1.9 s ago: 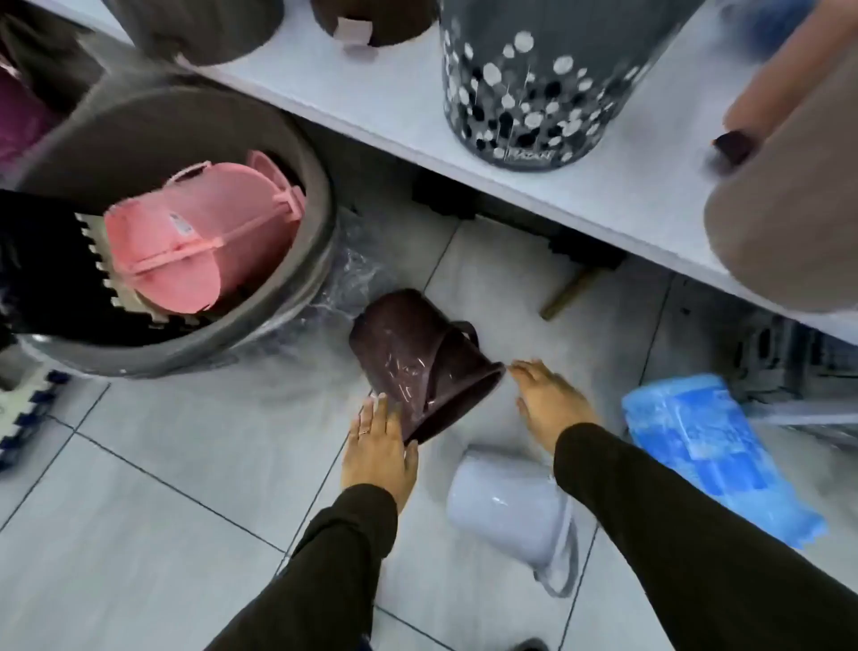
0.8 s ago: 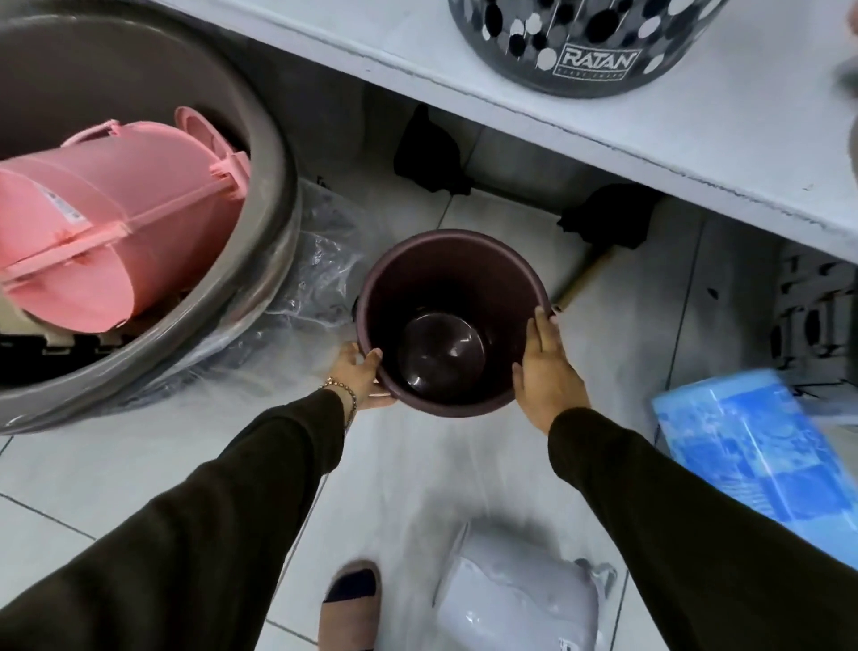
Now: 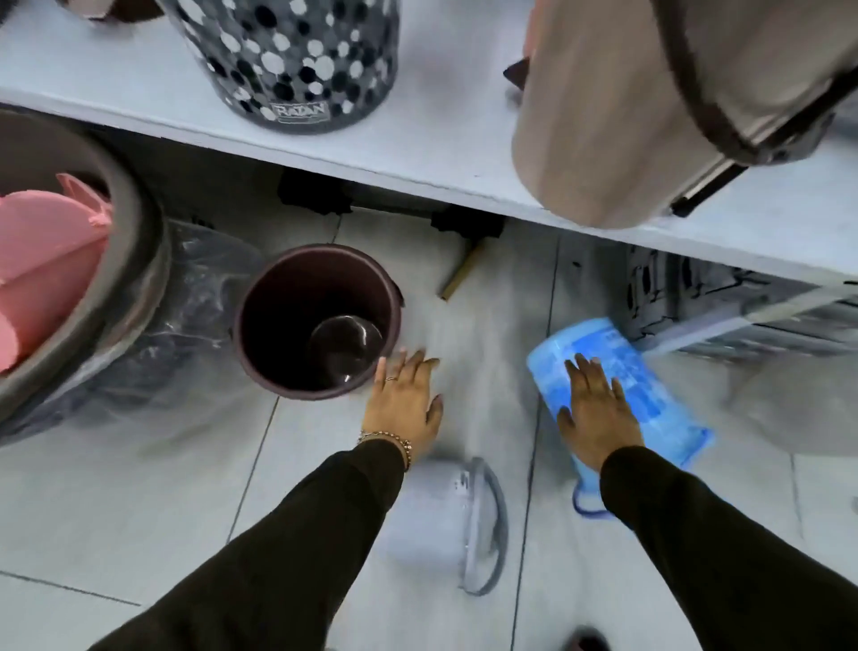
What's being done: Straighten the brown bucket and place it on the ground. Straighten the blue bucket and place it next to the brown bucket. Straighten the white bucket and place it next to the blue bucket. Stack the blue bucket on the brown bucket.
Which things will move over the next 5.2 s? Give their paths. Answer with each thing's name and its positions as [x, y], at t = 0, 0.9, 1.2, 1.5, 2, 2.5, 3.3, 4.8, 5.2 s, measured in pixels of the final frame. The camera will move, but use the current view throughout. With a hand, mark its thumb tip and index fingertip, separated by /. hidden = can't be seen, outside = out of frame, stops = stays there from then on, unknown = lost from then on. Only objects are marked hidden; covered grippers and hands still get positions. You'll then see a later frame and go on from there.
blue plastic bucket: [617, 403] [655, 428] [650, 414] [644, 407] [653, 409] [653, 409] [653, 409] [658, 421] [572, 388]
small greyish-white bucket: [436, 517] [436, 517] [436, 517] [436, 517] [436, 517] [434, 505] [440, 567] [436, 583] [436, 583]
left hand: [451, 397]/[446, 359] [645, 441]/[637, 432] [623, 423]/[609, 419] [618, 432]/[578, 418] [589, 516]/[572, 471] [464, 526]/[483, 513] [376, 632]/[390, 626] [601, 450]/[550, 402] [477, 467]/[443, 438]
right hand: [577, 414]/[586, 367] [720, 398]/[718, 359] [746, 435]/[751, 380] [733, 455]/[748, 411] [710, 540]/[729, 493] [470, 587]/[485, 548] outside [742, 487]/[743, 468] [681, 454]/[685, 423]

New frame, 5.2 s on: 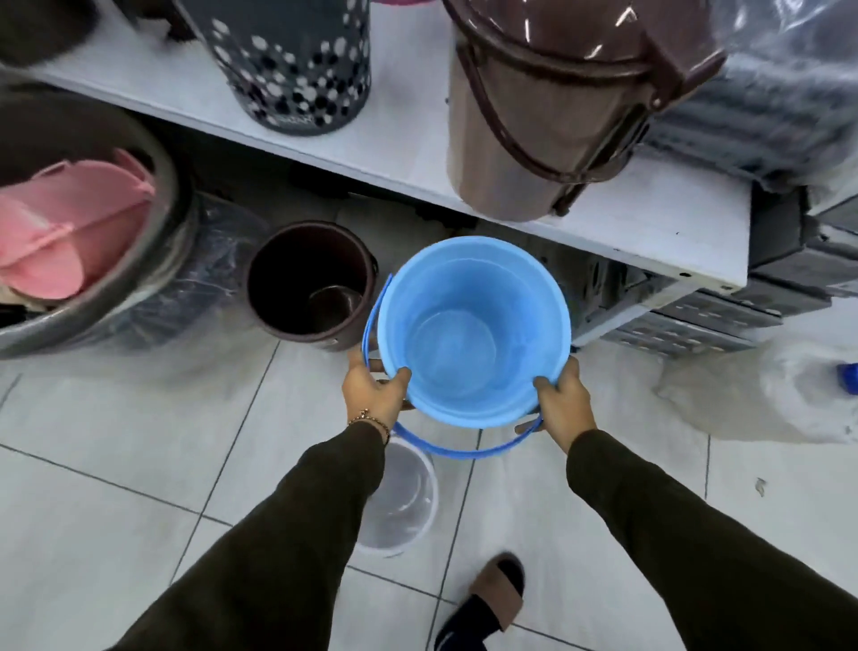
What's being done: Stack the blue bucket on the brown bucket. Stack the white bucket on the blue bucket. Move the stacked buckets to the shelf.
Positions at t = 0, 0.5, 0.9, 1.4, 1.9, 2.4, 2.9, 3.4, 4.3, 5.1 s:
dark brown plastic bucket: [311, 285] [311, 285] [311, 285] [311, 285] [311, 285] [311, 285] [311, 285] [311, 285] [285, 323] outside
blue plastic bucket: [473, 332] [283, 253] [298, 283] [298, 291] [298, 291] [298, 291] [298, 291] [298, 291] [273, 313] outside
small greyish-white bucket: [393, 497] [393, 497] [393, 497] [393, 497] [393, 497] [403, 461] [297, 279] [291, 286] [270, 318] outside
left hand: [394, 370]/[374, 350] [205, 292]/[176, 275] [250, 326]/[229, 308] [276, 359]/[227, 343] [348, 517]/[327, 491] [352, 504]/[346, 469] [246, 346]/[226, 315] [251, 313]/[234, 301] [219, 347]/[209, 326] outside
right hand: [534, 377]/[540, 357] [335, 290]/[347, 272] [329, 324]/[353, 298] [349, 357]/[383, 346] [405, 523]/[436, 512] [434, 497]/[468, 476] [341, 328]/[388, 298] [322, 314]/[351, 296] [298, 310]/[321, 320] unknown

